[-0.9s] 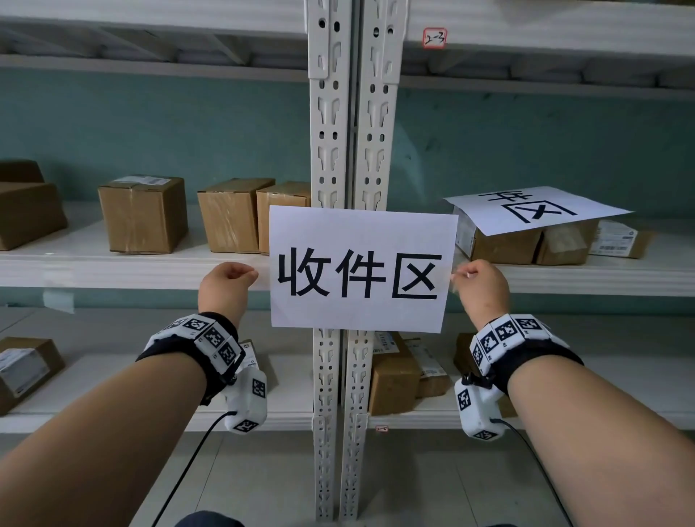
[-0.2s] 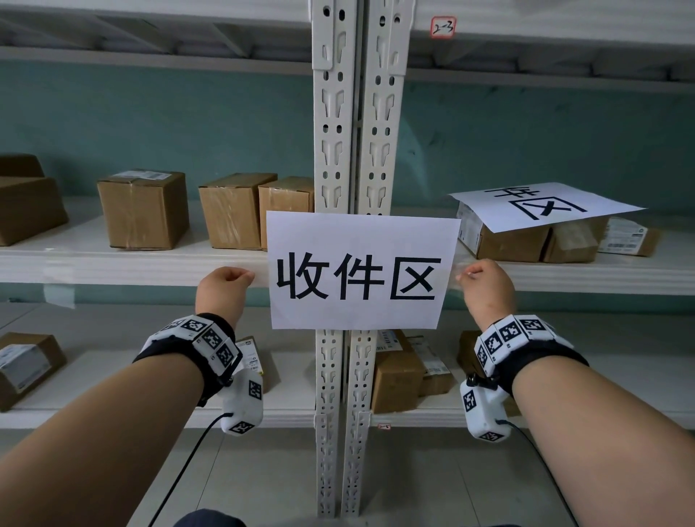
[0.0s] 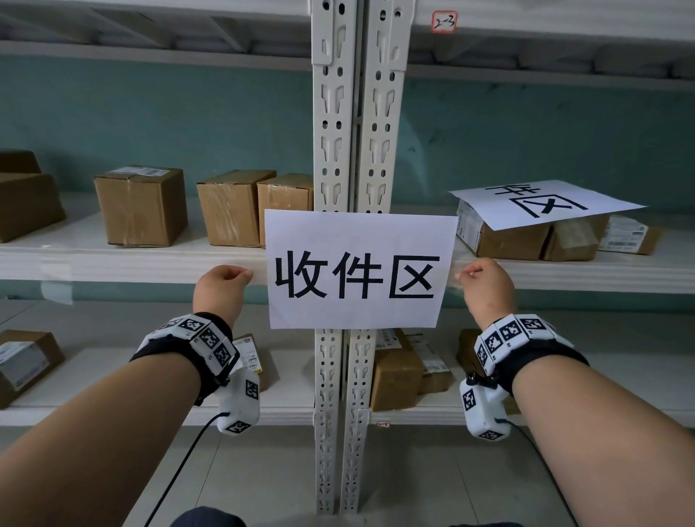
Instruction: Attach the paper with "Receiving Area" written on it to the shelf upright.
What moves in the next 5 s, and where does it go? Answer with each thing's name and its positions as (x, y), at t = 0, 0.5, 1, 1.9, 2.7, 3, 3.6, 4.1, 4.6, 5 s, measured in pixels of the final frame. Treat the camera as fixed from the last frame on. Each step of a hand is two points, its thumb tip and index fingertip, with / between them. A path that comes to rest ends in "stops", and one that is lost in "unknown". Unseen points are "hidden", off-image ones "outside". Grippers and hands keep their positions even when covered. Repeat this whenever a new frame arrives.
left hand: (246, 267)/(250, 273) (247, 267)/(249, 273) (247, 267)/(249, 274) (248, 268)/(248, 274) (246, 269)/(245, 275) (246, 270)/(246, 276) (245, 270)/(246, 277) (247, 269)/(242, 281) (273, 287)/(286, 291) (238, 278)/(260, 276)
right hand: (464, 270)/(465, 271) (460, 268)/(463, 269) (460, 267)/(459, 271) (453, 267)/(457, 278) (453, 280)/(457, 291) (471, 276)/(472, 289) (482, 284)/(474, 298) (467, 282)/(463, 292) (440, 279)/(437, 291) (443, 278)/(447, 290)

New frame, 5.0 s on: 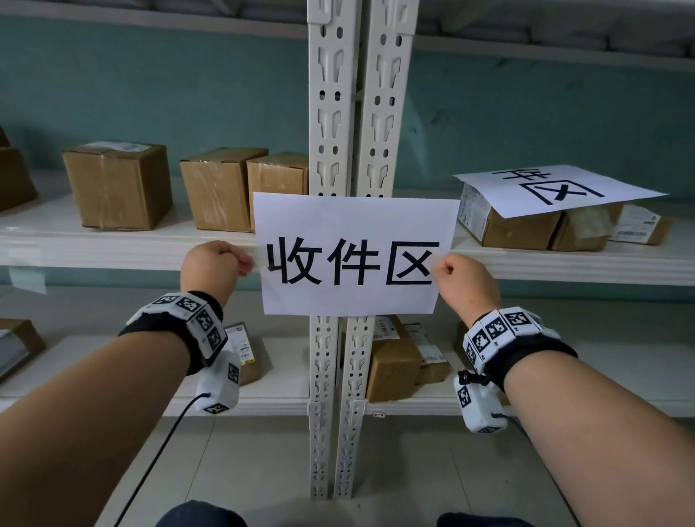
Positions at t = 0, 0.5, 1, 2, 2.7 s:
left hand: (228, 265)/(251, 263) (258, 275)/(284, 276) (236, 270)/(264, 269) (204, 278)/(227, 278) (230, 276)/(255, 276)
right hand: (447, 268)/(452, 280) (428, 267)/(410, 282) (436, 260)/(419, 277) (481, 277)/(466, 287) (458, 276)/(447, 288)

